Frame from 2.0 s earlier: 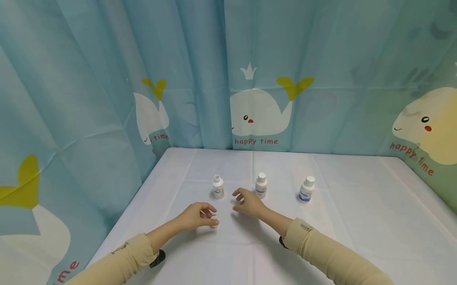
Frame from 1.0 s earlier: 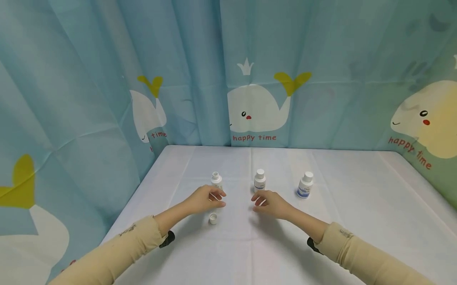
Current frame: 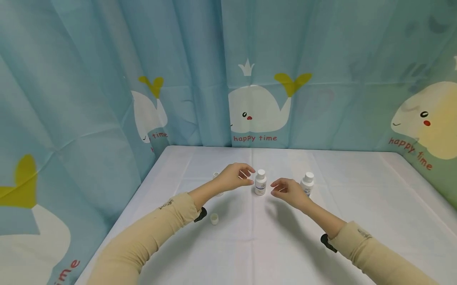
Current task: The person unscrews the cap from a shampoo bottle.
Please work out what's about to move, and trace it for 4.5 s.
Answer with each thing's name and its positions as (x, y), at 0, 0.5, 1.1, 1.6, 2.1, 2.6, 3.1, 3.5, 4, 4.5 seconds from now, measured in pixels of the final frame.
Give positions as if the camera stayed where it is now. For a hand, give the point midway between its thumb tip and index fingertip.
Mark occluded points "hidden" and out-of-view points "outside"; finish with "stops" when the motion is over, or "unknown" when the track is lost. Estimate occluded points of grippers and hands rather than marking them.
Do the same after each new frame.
white bottle with printed label: (261, 184) (261, 184) (261, 184) (260, 184) (263, 182) (267, 182) (266, 195) (266, 200) (266, 194) (262, 196)
white screw cap: (261, 173) (261, 173) (261, 173) (262, 172) (261, 168) (261, 167) (258, 179) (256, 187) (254, 181) (252, 178)
left hand: (254, 179) (261, 170) (266, 174) (265, 173) (265, 169) (265, 169) (264, 180) (260, 189) (261, 182) (261, 179)
right hand: (272, 191) (270, 184) (262, 183) (259, 182) (262, 181) (264, 181) (263, 194) (262, 199) (260, 193) (258, 194)

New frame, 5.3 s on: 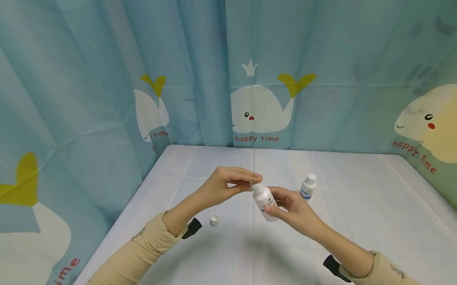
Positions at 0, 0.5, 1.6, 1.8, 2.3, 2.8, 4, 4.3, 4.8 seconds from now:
white screw cap: (257, 186) (257, 183) (257, 179) (259, 182) (258, 180) (260, 179) stops
left hand: (256, 187) (254, 186) (258, 177) (259, 180) (258, 184) (258, 177) (257, 175) (259, 177) (260, 170)

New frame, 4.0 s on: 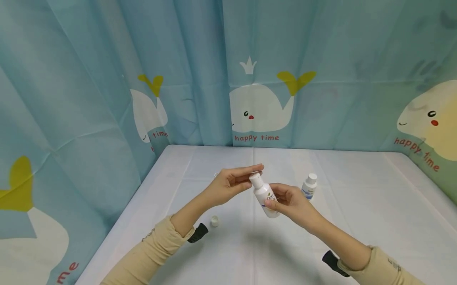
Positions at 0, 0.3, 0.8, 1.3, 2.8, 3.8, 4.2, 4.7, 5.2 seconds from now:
white bottle with printed label: (266, 199) (266, 199) (267, 199) (266, 199) (267, 198) (272, 192) (272, 188) (270, 186) (266, 186)
white screw cap: (256, 180) (255, 180) (257, 179) (256, 179) (254, 173) (250, 182) (252, 191) (259, 211) (263, 221)
left hand: (256, 177) (258, 179) (259, 172) (260, 177) (256, 174) (253, 184) (254, 194) (261, 216) (264, 225)
right hand: (262, 196) (262, 197) (263, 197) (262, 197) (263, 196) (268, 190) (269, 187) (267, 186) (263, 186)

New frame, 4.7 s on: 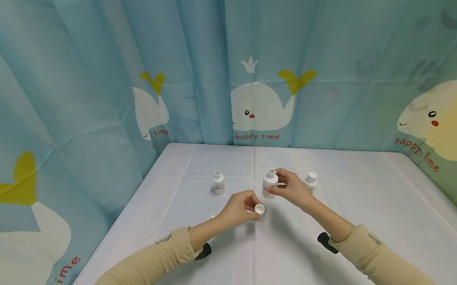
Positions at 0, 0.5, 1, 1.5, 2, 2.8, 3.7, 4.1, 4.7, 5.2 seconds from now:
white bottle with printed label: (270, 184) (265, 184) (261, 184) (261, 183) (260, 183) (260, 184) (260, 185) (262, 180) stops
white screw cap: (259, 209) (262, 219) stops
left hand: (261, 214) (264, 223) (265, 224) (265, 223) (264, 223) (265, 225) (264, 226) (264, 225) (265, 212) (265, 205)
right hand: (267, 184) (263, 184) (260, 182) (260, 181) (259, 181) (259, 182) (260, 185) (263, 185) (271, 190) (280, 196)

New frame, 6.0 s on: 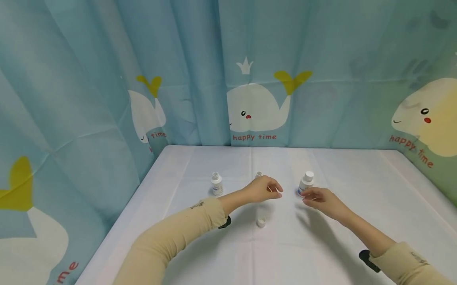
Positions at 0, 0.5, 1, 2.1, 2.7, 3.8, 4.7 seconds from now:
white bottle with blue label: (306, 184) (306, 184) (306, 184) (306, 184) (306, 186) (307, 179) (300, 169)
left hand: (282, 196) (293, 184) (304, 175) (313, 172) (314, 175) (312, 167) (296, 154)
right hand: (302, 200) (316, 200) (319, 189) (311, 188) (306, 187) (307, 180) (298, 172)

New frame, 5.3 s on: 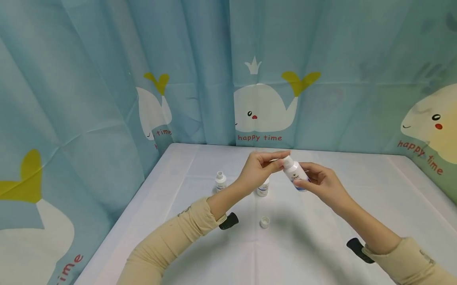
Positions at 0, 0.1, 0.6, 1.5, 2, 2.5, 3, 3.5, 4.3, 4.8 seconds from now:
white bottle with blue label: (296, 173) (294, 175) (288, 187) (280, 199) (280, 195) (276, 195) (278, 196) (279, 197) (275, 196) (275, 195)
left hand: (287, 158) (285, 159) (278, 172) (270, 189) (270, 188) (266, 191) (268, 181) (266, 185) (263, 185) (262, 169)
right hand: (293, 175) (292, 176) (287, 189) (277, 200) (277, 197) (275, 198) (275, 197) (276, 197) (273, 197) (272, 196)

